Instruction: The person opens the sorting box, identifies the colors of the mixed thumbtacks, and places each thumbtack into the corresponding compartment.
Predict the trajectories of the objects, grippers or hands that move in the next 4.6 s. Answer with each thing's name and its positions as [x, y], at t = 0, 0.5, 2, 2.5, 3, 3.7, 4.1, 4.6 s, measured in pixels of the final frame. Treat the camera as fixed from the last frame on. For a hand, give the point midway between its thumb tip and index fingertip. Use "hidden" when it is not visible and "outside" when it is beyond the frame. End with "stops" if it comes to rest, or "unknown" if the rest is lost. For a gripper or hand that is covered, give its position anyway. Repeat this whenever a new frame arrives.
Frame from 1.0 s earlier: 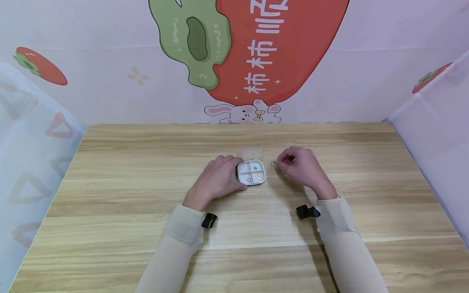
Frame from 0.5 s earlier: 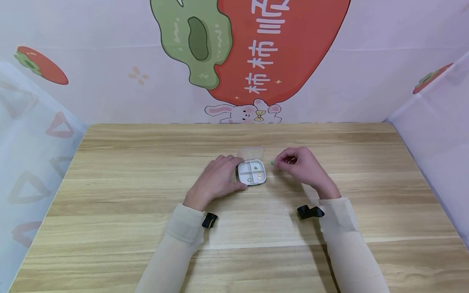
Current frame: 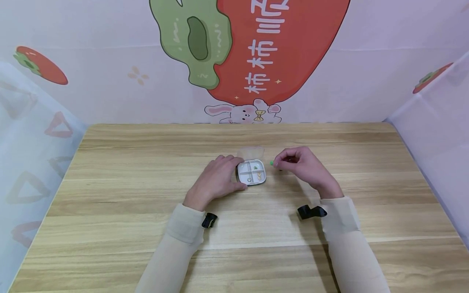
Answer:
green thumbtack: [272, 163] [271, 163] [260, 166] stops
right hand: [272, 165] [272, 165] [260, 168] stops

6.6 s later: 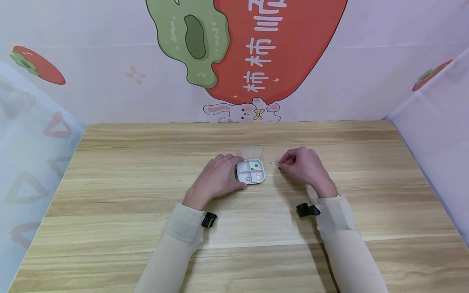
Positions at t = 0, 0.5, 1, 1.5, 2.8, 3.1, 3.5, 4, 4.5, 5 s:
purple thumbtack: [279, 168] [279, 168] [279, 168] [272, 165] [258, 163] [254, 165] [251, 167] stops
right hand: [278, 166] [279, 168] [279, 170] [271, 167] [256, 165] [252, 167] [250, 169] stops

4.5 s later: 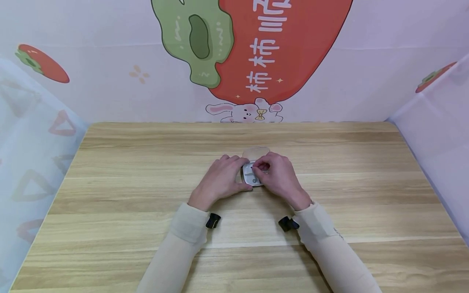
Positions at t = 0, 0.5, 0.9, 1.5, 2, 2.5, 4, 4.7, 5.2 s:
right hand: [250, 170] [251, 169] [250, 170] [250, 169] [250, 169] [260, 164] [281, 164] stops

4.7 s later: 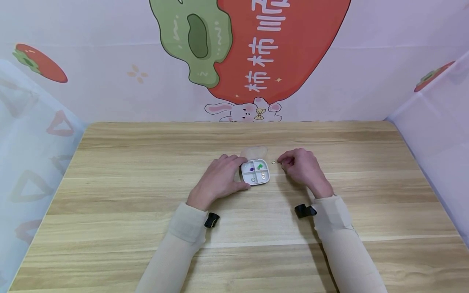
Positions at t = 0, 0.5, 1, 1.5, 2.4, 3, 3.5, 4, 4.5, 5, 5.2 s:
purple thumbtack: [279, 163] [280, 164] [282, 164] [280, 164] [266, 162] [266, 162] [262, 163] [254, 166] stops
right hand: [279, 165] [280, 166] [281, 165] [280, 165] [267, 163] [265, 164] [261, 165] [253, 168] stops

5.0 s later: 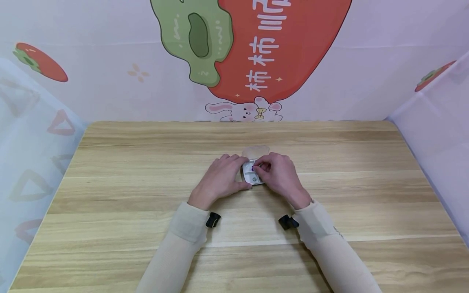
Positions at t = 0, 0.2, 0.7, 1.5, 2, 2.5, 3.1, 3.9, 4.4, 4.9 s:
silvery white thumbtack: [273, 161] [273, 161] [273, 161] [273, 161] [273, 161] [273, 161] [273, 162] [269, 158] [268, 158] [259, 169]
right hand: [251, 169] [251, 168] [251, 168] [268, 158] [273, 160] [271, 163] [271, 164] [267, 159] [267, 160] [258, 169]

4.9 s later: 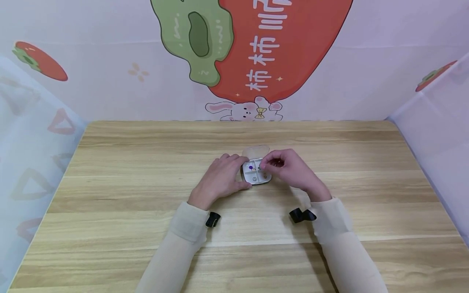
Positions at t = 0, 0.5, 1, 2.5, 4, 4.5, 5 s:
silvery white thumbtack: [259, 168] [255, 172] [253, 174] stops
right hand: [258, 169] [253, 174] [251, 176] [251, 177] [272, 164] [268, 154] [265, 150]

